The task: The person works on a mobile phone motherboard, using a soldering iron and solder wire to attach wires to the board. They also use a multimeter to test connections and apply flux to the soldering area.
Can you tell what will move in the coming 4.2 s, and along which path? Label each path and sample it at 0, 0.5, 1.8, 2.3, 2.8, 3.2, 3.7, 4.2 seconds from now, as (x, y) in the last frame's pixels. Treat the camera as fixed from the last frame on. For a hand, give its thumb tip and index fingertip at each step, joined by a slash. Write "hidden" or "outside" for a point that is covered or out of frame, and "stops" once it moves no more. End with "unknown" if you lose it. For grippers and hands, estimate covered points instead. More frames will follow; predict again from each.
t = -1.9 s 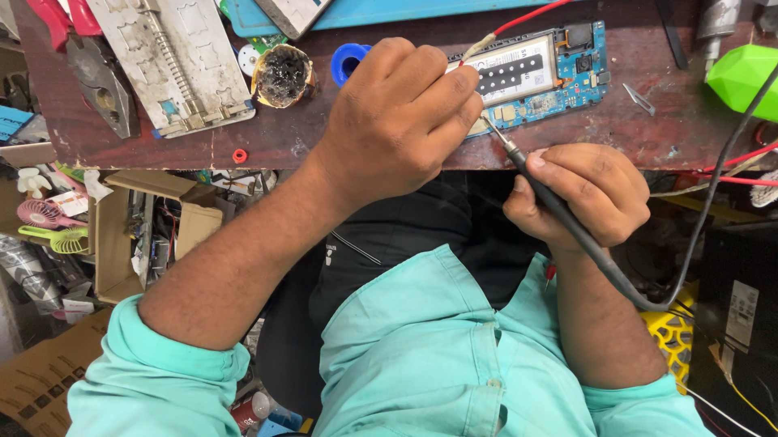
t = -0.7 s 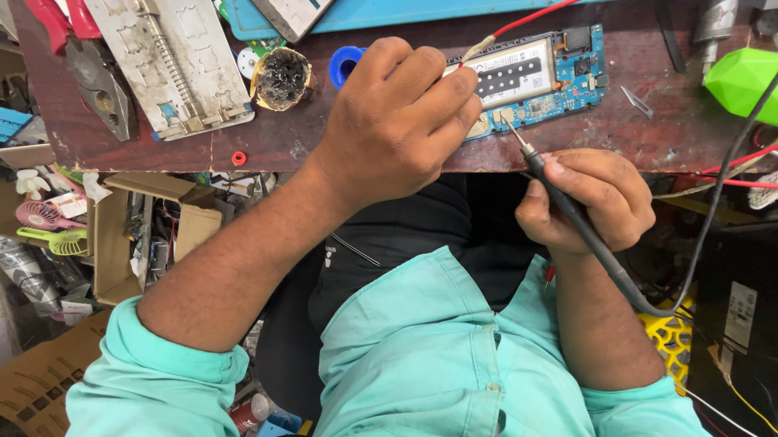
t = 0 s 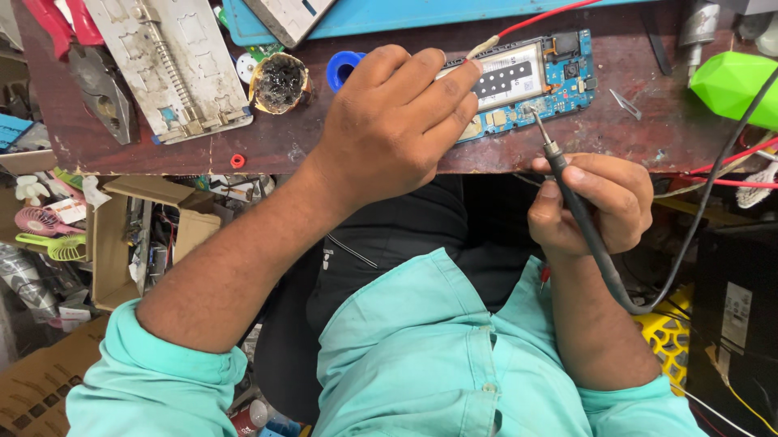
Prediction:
grey multimeter probe with red tip: (545, 276) (545, 276) (545, 276) (545, 276) (545, 276) (539, 216) (535, 219) (439, 54)
left hand: (452, 112)/(456, 95) (450, 118)/(461, 95) (452, 133)/(463, 109) (458, 147)/(462, 121) (454, 132)/(458, 116) (451, 132)/(465, 122) (548, 277)/(575, 210) (496, 70)/(471, 40)
right hand: (555, 171)/(575, 171) (563, 173)/(592, 175) unknown

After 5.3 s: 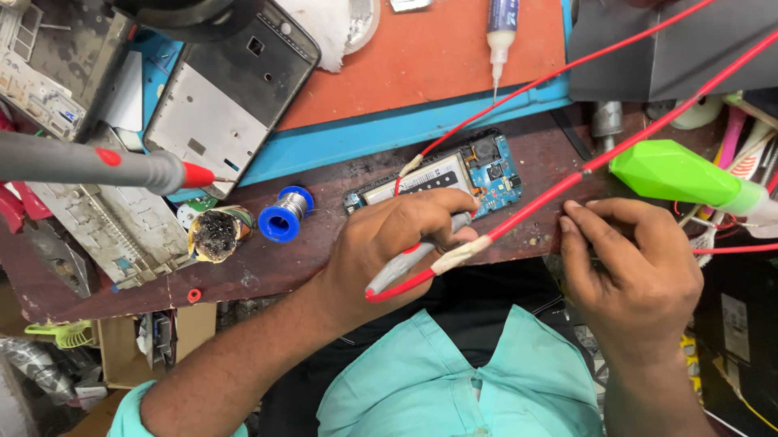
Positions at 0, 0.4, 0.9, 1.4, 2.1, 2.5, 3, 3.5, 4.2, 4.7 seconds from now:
grey multimeter probe with red tip: (416, 252) (415, 250) (425, 267) (398, 203) (428, 216) (429, 228) (431, 227) (432, 225) (422, 205) (401, 187)
left hand: (470, 242)/(438, 230) (474, 241)/(438, 230) (459, 238)/(446, 230) (449, 197)/(440, 169) (476, 211)/(457, 188) (443, 217)/(452, 205) (448, 215)/(455, 202) (449, 212)/(457, 200) (464, 204)/(459, 183) (456, 188)/(444, 174)
right hand: (569, 218)/(574, 206) (566, 215)/(574, 203) (571, 258)/(568, 229) (565, 238)/(570, 228) (511, 156)/(515, 141) (494, 174)/(494, 155) (506, 178)/(501, 160) (501, 178)/(500, 163) (489, 182)/(486, 170) (479, 164)/(472, 155)

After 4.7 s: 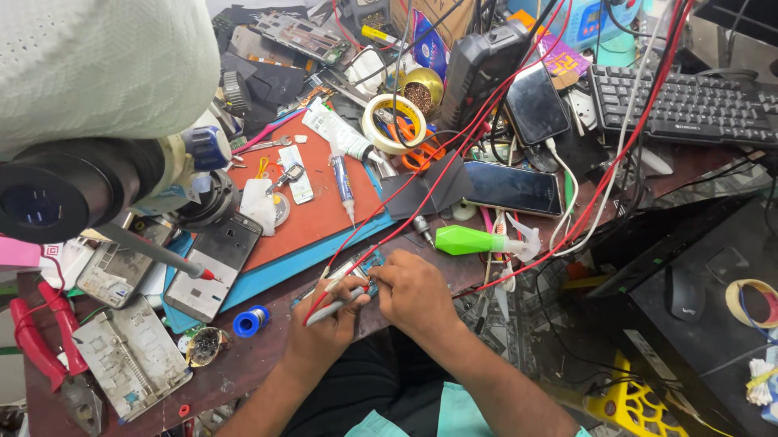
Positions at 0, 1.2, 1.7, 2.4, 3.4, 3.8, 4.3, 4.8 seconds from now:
grey multimeter probe with red tip: (333, 307) (338, 303) (339, 301) (343, 297) (338, 293) stops
right hand: (380, 278)/(374, 274) (381, 276)/(375, 271) (383, 275)/(377, 269) (385, 272)/(377, 267) (380, 270)/(375, 267) (380, 270)/(375, 265) (381, 271)/(375, 266) (387, 260)/(384, 252)

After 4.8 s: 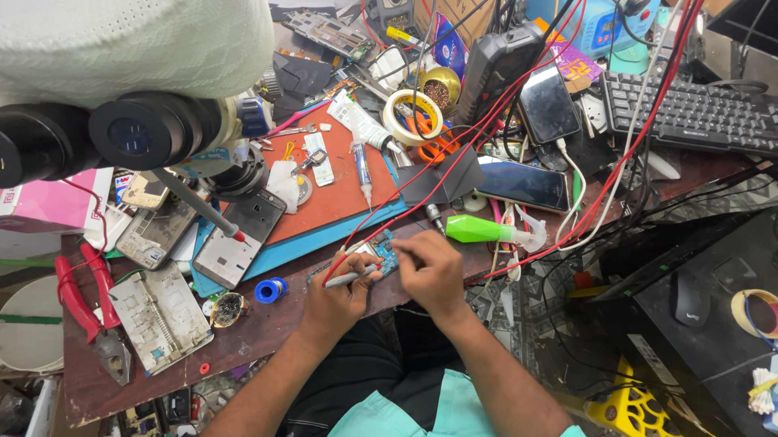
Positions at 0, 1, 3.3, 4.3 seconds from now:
right hand: (399, 249)/(396, 241) (409, 237)/(406, 227) unknown

